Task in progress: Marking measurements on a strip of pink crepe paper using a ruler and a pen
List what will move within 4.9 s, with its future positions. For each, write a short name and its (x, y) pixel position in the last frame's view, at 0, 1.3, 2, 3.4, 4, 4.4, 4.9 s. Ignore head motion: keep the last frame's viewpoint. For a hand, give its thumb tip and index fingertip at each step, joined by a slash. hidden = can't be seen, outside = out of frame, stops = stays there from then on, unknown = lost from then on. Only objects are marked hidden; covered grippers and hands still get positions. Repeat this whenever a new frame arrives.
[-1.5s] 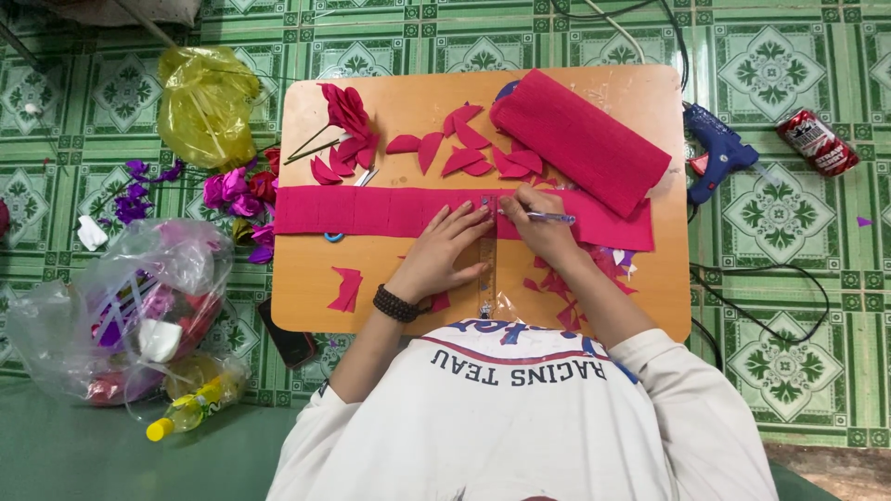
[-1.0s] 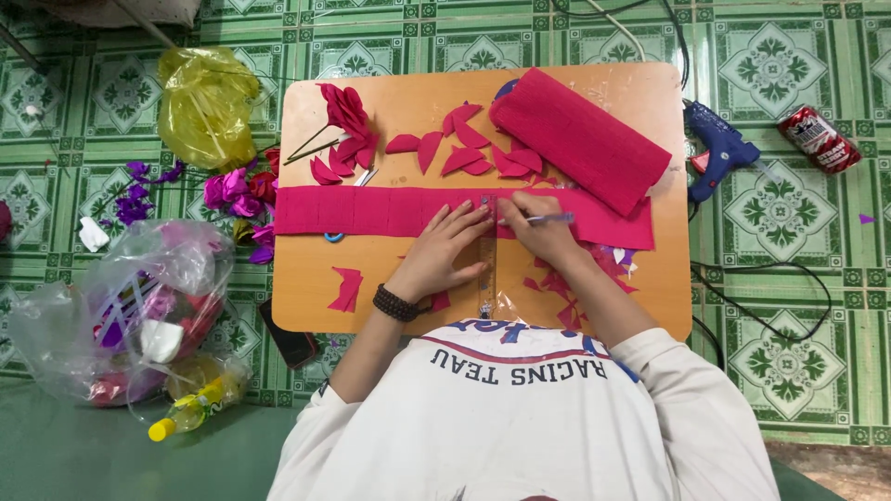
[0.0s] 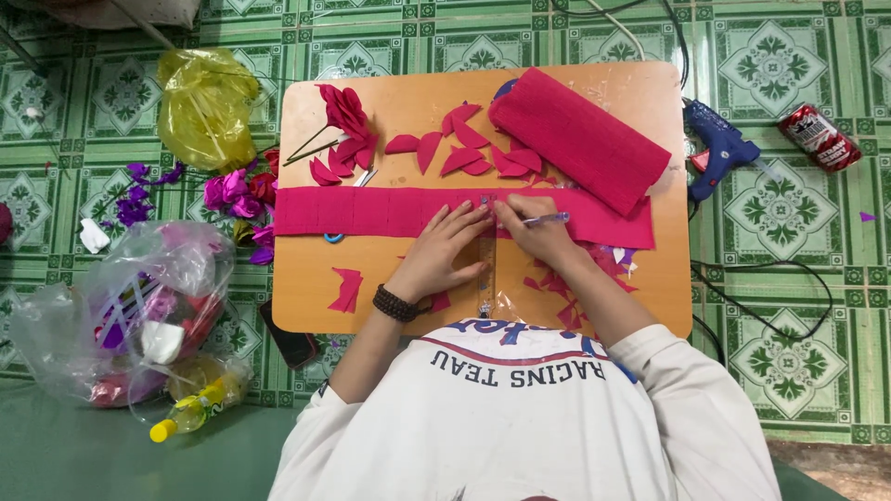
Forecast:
blue ballpoint pen: (537, 220) (537, 197) (536, 198) (534, 209) (549, 191) (542, 198) (537, 240)
clear plastic ruler: (486, 257) (485, 246) (486, 245) (486, 245) (480, 243) (475, 240) (471, 241)
left hand: (485, 268)/(492, 222) (481, 254)/(489, 204) (483, 250)/(491, 202) (482, 249)/(490, 201) (477, 249)/(485, 201) (473, 246)/(480, 204) (411, 253)/(408, 224)
right hand: (497, 205)/(512, 223) (501, 174)/(514, 197) (499, 175)/(513, 194) (495, 187)/(513, 209) (516, 173)/(514, 200) (502, 175)/(511, 195) (493, 207)/(494, 218)

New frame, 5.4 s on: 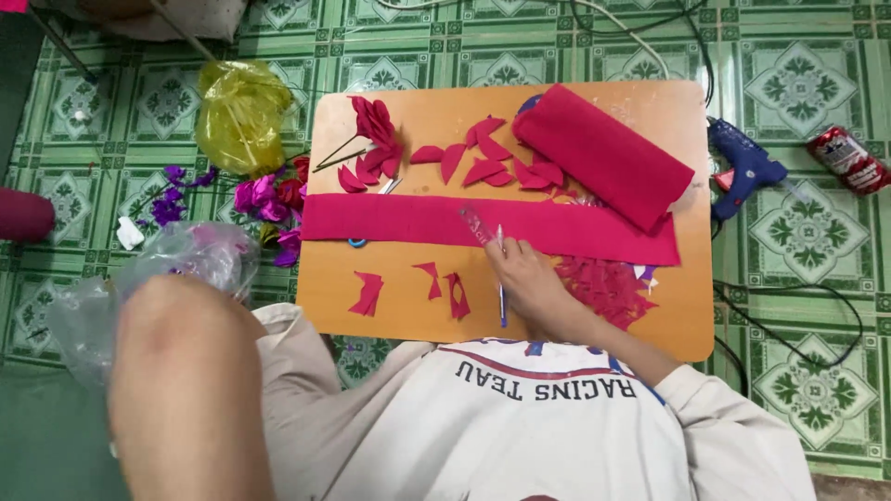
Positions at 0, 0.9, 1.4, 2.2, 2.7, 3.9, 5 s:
blue ballpoint pen: (501, 278) (569, 249) (555, 267) (557, 261) (557, 259) (555, 267) (566, 262)
clear plastic ruler: (489, 242) (512, 194) (528, 232) (527, 237) (529, 237) (537, 247) (538, 246)
long pink crepe paper strip: (484, 224) (484, 224) (467, 215) stops
left hand: (312, 467)/(297, 417) (399, 246)/(402, 211) (426, 249)/(421, 226) (484, 271)/(487, 231) (483, 272)/(486, 233) (500, 280)/(502, 242) (515, 281)/(520, 245)
right hand: (503, 283)/(499, 258) (545, 217)/(554, 221) (557, 250)/(547, 237) (550, 246)/(549, 235) (550, 247)/(550, 234) (552, 257)/(548, 241) (547, 250)/(550, 231)

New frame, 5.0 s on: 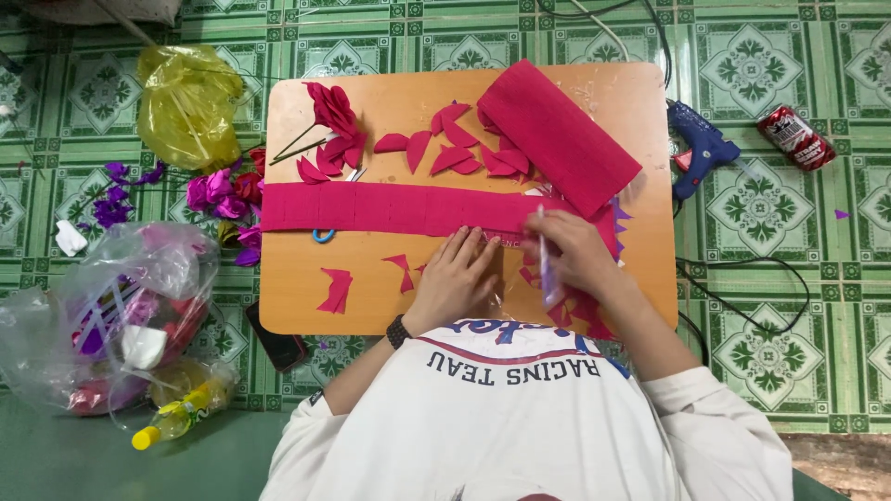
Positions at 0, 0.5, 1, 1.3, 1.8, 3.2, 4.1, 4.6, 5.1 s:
blue ballpoint pen: (544, 256) (546, 220) (545, 220) (544, 220) (545, 220) (546, 241) stops
clear plastic ruler: (517, 241) (512, 238) (510, 238) (511, 238) (511, 238) (514, 225) (513, 221) stops
left hand: (495, 276)/(499, 240) (493, 273)/(497, 239) (491, 273)/(496, 237) (491, 273)/(496, 238) (492, 273)/(496, 236) (475, 256)/(466, 223) (475, 252)/(467, 222) stops
right hand: (526, 244)/(528, 225) (501, 221)/(513, 222) (500, 222)/(512, 225) (500, 219)/(515, 224) (501, 220)/(514, 225) (521, 233)/(520, 218) (517, 228)/(514, 216) stops

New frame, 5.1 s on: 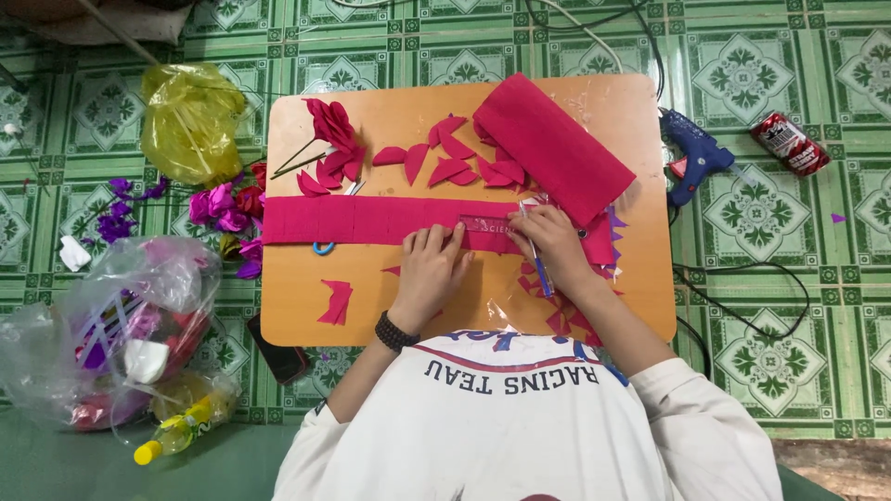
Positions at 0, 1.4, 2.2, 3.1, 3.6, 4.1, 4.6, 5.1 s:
blue ballpoint pen: (536, 252) (531, 252) (554, 216) (557, 205) (547, 211) stops
left hand: (470, 256)/(462, 228) (475, 260)/(493, 228) stops
right hand: (510, 234)/(508, 223) (508, 235)/(504, 224) (530, 193)/(521, 181) (530, 180)/(521, 199) (513, 192)/(518, 208) stops

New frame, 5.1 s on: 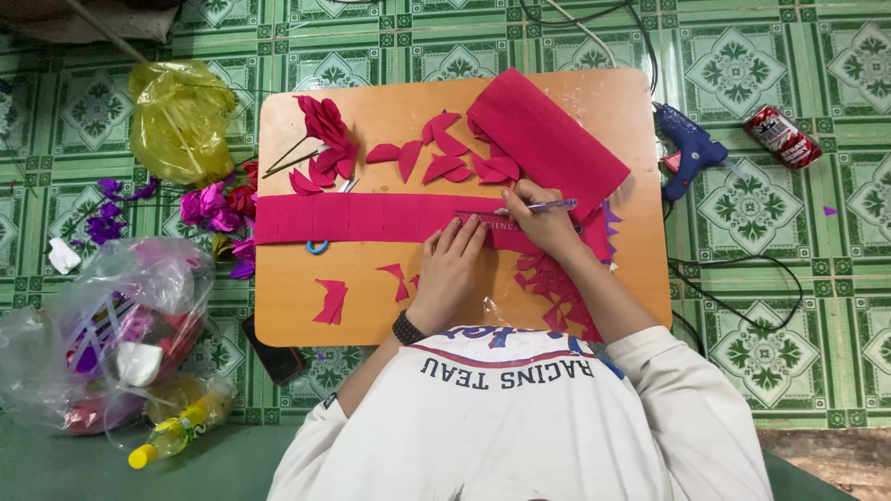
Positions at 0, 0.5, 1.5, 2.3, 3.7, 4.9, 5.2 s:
blue ballpoint pen: (537, 206) (538, 206) (549, 204) (520, 248) (538, 225) (520, 244) (528, 237)
clear plastic ruler: (505, 224) (506, 225) (508, 229) (495, 244) (478, 268) stops
left hand: (466, 256)/(488, 224) (467, 256)/(487, 226) (464, 260)/(469, 217) (477, 239)/(455, 209) (478, 264)/(483, 216) stops
right hand: (504, 195)/(511, 213) (505, 195)/(512, 213) (520, 186)/(518, 205) (497, 234)/(496, 224) (501, 208)/(500, 212) (488, 230)/(503, 235) (498, 224)/(511, 239)

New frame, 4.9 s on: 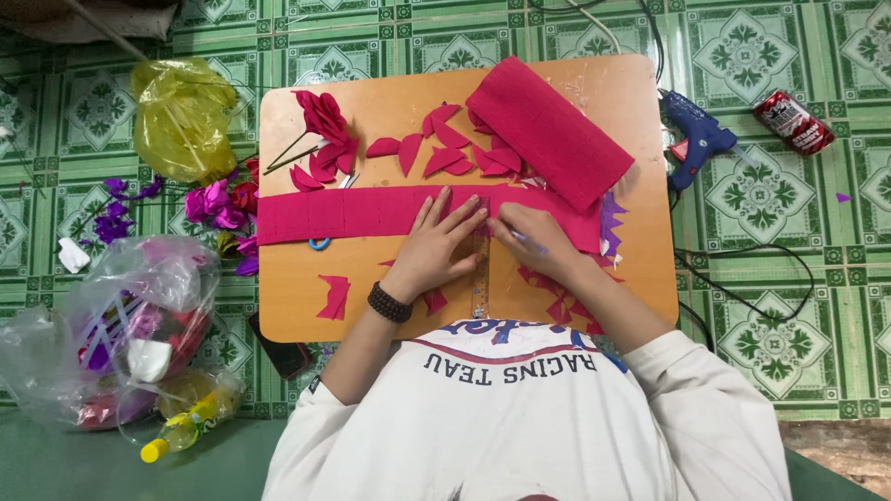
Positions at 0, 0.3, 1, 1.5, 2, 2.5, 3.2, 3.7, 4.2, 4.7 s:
blue ballpoint pen: (522, 238) (531, 230) (529, 224) (529, 225) (555, 218) (510, 228) (530, 193) (524, 200) (515, 209) (514, 215)
clear plastic ruler: (480, 262) (480, 261) (482, 261) (481, 261) (471, 255) (462, 250) (472, 243) stops
left hand: (479, 258)/(487, 210) (478, 258)/(487, 210) (480, 257)/(488, 209) (481, 256)/(487, 209) (471, 251)/(477, 205) (467, 239)/(466, 198) (476, 231)/(474, 189) stops
right hand: (490, 224)/(505, 229) (500, 218)/(513, 232) (500, 210)/(509, 225) (499, 212)/(511, 227) (524, 193)/(503, 198) (488, 225)/(483, 204) (502, 175)/(500, 172) (494, 186)/(499, 201) (485, 193)/(496, 207) (483, 196)/(496, 209)

